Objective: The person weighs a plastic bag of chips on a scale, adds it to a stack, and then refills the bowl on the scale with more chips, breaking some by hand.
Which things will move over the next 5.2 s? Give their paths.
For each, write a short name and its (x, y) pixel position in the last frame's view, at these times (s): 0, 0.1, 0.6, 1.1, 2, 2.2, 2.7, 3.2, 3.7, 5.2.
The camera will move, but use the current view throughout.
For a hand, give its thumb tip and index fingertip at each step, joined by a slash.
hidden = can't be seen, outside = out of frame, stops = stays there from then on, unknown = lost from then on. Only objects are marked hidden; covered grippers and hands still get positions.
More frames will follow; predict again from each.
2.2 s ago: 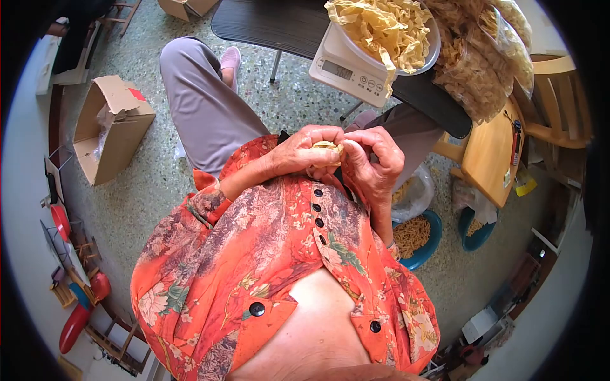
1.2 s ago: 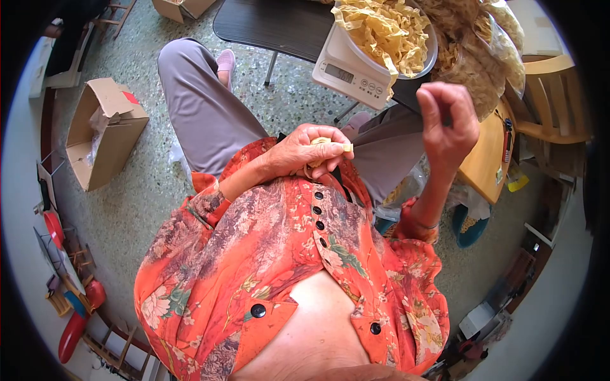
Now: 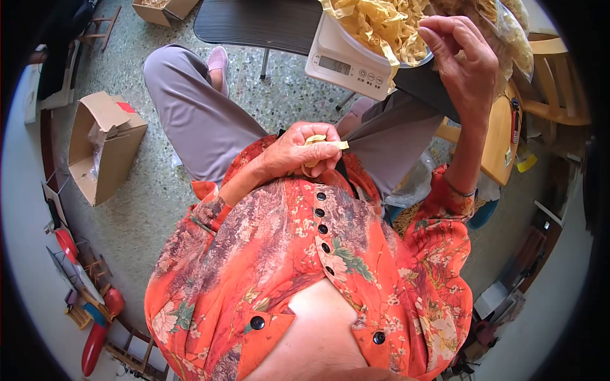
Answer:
bunch of yellow dried chip strips: (318, 145) (318, 145) (319, 145) (317, 142) (311, 135) (311, 136) (301, 120) (306, 126) (301, 121) (301, 132)
curled yellow chip strip: hidden hidden hidden hidden outside outside (433, 11) (328, 117) hidden hidden
left hand: (336, 146)/(333, 152) (336, 147)/(335, 153) (337, 146)/(335, 154) (336, 144)/(333, 149) (330, 134)/(330, 139) (331, 134)/(339, 137) (319, 117)/(320, 114) (321, 135)/(339, 105) (311, 117)/(316, 123) (309, 117)/(313, 129)
right hand: (423, 30)/(427, 22) (423, 34)/(427, 25) (424, 32)/(429, 22) (413, 18)/(415, 10) (433, 2)/outside (447, 4)/outside (447, 40)/(445, 36) (346, 132)/(355, 129) (381, 86)/(392, 83) outside

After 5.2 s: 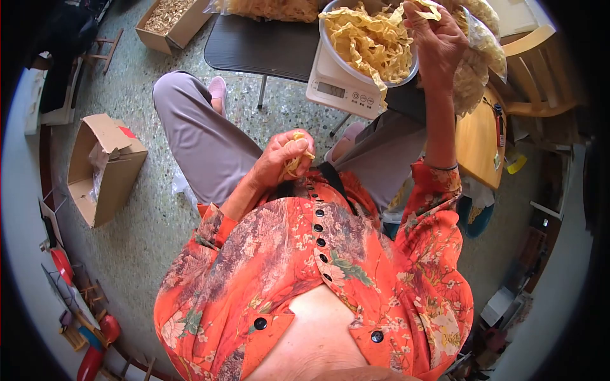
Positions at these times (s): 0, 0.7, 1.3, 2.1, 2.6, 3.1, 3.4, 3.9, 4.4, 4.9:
long twisted yellow chip strip: hidden hidden hidden (414, 40) (306, 134) (312, 121) (311, 121) (308, 121) (303, 117) (304, 117)
left hand: (303, 141)/(308, 152) (303, 137)/(309, 150) (303, 137)/(307, 149) (296, 132)/(302, 141) (306, 152)/(323, 145) (310, 147)/(312, 148) (312, 151)/(312, 149) (311, 151)/(311, 151) (308, 147)/(308, 147) (308, 144)/(309, 143)
right hand: (411, 8)/(411, 1) (372, 87)/(390, 68) (401, 46)/(406, 40) (443, 57)/(453, 55) (325, 161)/(334, 157) (323, 172)/(329, 164) (352, 145)/(362, 141) (423, 45)/(426, 38) (422, 17)/(420, 19) (388, 9)/(407, 24)

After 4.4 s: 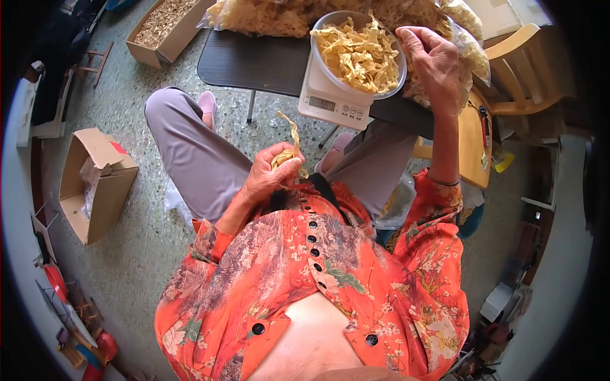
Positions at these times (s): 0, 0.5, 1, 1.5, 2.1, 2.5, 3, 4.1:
bunch of yellow dried chip strips: (284, 160) (284, 157) (285, 158) (274, 140) (285, 61) (286, 62) (278, 59) (283, 74)
long twisted yellow chip strip: (294, 131) (294, 131) (294, 130) (281, 113) (299, 30) (303, 31) (295, 33) hidden
crinkled yellow chip strip: hidden hidden hidden (405, 4) (397, 21) (401, 20) hidden (314, 91)
left hand: (299, 160)/(299, 160) (299, 158)/(300, 157) (297, 156)/(300, 157) (287, 139)/(288, 141) (299, 62)/(299, 65) (302, 63)/(302, 64) (292, 60)/(299, 56) (266, 70)/(275, 46)
right hand: (405, 30)/(403, 32) (373, 23)/(391, 37) (384, 24)/(387, 28) (391, 12)/(394, 15) (418, 7)/(416, 13) (430, 0)/(426, 5) (444, 2)/(435, 2) (314, 47)/(310, 43)

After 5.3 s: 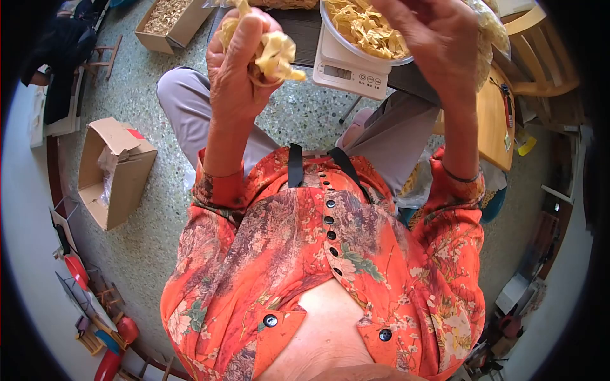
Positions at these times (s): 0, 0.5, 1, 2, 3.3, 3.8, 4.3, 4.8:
bunch of yellow dried chip strips: (262, 48) (252, 86) (251, 80) (256, 80) (258, 70) (280, 27) outside (315, 19)
left hand: (237, 19)/(259, 22) (250, 78)/(258, 82) (248, 74)/(257, 78) (253, 71)/(260, 77) (258, 59)/(266, 55) (286, 11)/(289, 11) outside outside
right hand: outside (412, 30)/(414, 25) (403, 20)/(404, 12) outside outside outside outside outside

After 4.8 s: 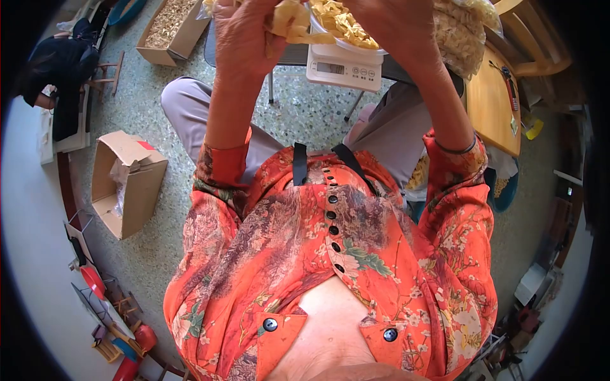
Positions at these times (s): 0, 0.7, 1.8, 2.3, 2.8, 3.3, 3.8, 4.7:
bunch of yellow dried chip strips: (289, 19) (221, 84) (225, 83) (230, 79) (248, 74) (300, 36) (320, 18) (294, 18)
left hand: outside (196, 70)/(221, 64) (200, 74)/(227, 71) (207, 70)/(233, 67) (229, 53)/(255, 54) (291, 7)/(307, 10) outside outside
right hand: outside (374, 7)/outside outside outside outside outside outside outside

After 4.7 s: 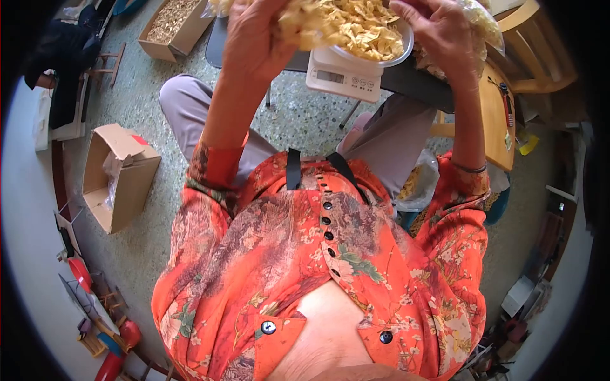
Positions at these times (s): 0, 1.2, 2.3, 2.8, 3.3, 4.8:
bunch of yellow dried chip strips: (305, 24) (249, 51) (258, 47) (283, 34) (318, 42) (390, 151)
wide yellow chip strip: hidden hidden (394, 1) outside hidden hidden
left hand: outside (232, 29)/(247, 24) (248, 27)/(259, 19) (280, 7)/(292, 5) outside (400, 168)/(404, 155)
right hand: (402, 2)/(406, 4) (393, 9)/(397, 8) outside outside outside (419, 168)/(389, 132)

